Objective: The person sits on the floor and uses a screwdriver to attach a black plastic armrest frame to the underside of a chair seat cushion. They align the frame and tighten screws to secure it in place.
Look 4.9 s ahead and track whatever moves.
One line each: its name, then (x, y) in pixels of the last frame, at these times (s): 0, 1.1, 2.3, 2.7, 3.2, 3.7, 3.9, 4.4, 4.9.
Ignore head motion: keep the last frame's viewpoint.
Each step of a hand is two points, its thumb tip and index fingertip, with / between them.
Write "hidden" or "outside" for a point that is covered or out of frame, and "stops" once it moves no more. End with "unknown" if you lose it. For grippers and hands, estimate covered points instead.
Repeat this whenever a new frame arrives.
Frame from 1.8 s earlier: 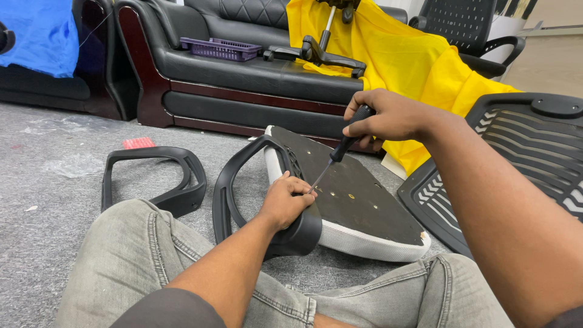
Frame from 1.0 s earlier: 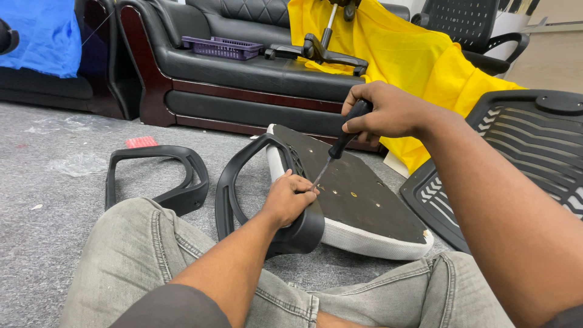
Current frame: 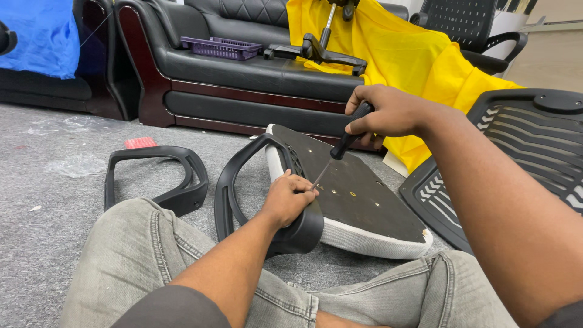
right hand: (348, 130)/(351, 118) (344, 124)/(359, 126) (343, 122)/(361, 127) (345, 128)/(354, 120) stops

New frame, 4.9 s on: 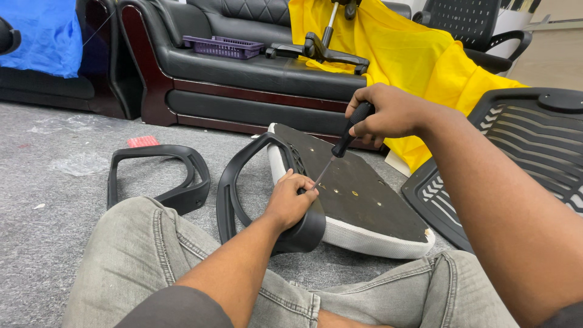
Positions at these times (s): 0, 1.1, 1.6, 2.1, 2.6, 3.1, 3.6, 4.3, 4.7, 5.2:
right hand: (355, 133)/(352, 120) (342, 128)/(353, 118) (349, 131)/(357, 126) (353, 133)/(356, 126) (349, 132)/(353, 122) (345, 125)/(362, 130) (347, 127)/(360, 126) (348, 131)/(360, 127) (352, 129)/(354, 119) (349, 128)/(352, 118)

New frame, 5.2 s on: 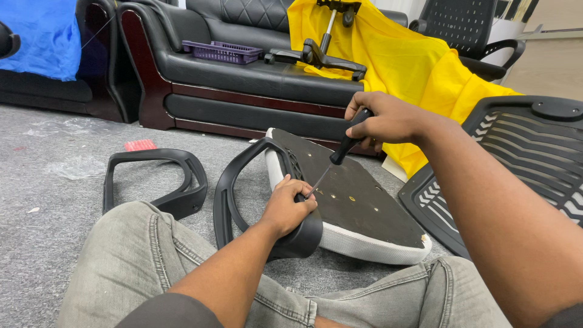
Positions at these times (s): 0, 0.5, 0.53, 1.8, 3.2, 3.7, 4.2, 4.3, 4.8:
right hand: (347, 133)/(350, 123) (344, 133)/(346, 124) (343, 132)/(347, 124) (334, 130)/(345, 126) (338, 132)/(349, 124) (339, 131)/(351, 126) (347, 131)/(359, 129) (347, 130)/(365, 135) (346, 132)/(357, 131)

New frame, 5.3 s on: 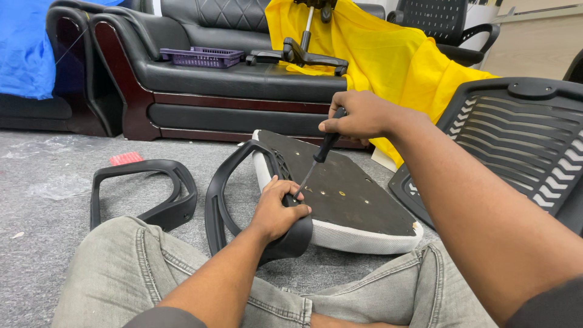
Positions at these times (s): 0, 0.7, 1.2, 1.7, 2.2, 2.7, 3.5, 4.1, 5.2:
right hand: (324, 130)/(337, 124) (329, 131)/(334, 123) (327, 132)/(335, 122) (333, 134)/(333, 122) (330, 131)/(339, 125) (324, 130)/(337, 125) (324, 128)/(346, 135) (336, 138)/(333, 124) (332, 120)/(332, 98)

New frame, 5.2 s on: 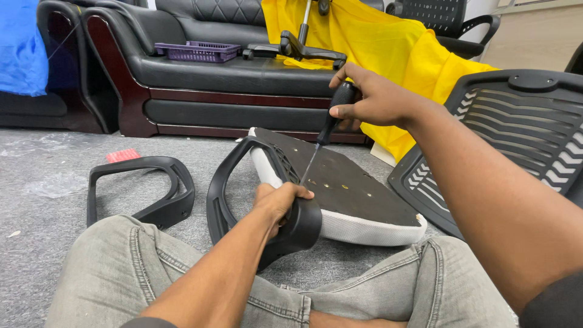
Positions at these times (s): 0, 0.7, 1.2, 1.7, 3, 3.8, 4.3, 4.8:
black-handled screwdriver: (325, 134) (331, 136) (329, 138) (332, 141) (334, 140) (336, 142) (338, 140) (340, 138)
right hand: (335, 113)/(336, 90) (342, 110)/(334, 85) (335, 116)/(335, 98) (336, 110)/(352, 115) (341, 114)/(344, 113) (336, 111)/(361, 121) (339, 114)/(358, 120) (348, 110)/(355, 116)

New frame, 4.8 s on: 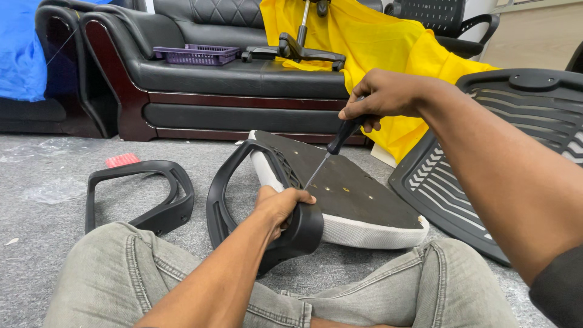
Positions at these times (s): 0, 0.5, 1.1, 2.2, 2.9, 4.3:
left hand: (310, 199)/(298, 205) (312, 201)/(298, 207) (311, 203)/(296, 210) (314, 206)/(280, 205) (315, 208)/(301, 214) (316, 210)/(293, 214)
right hand: (343, 116)/(350, 122) (344, 120)/(344, 117) (347, 122)/(345, 119) (339, 131)/(339, 116) (339, 123)/(341, 117) (337, 117)/(337, 87)

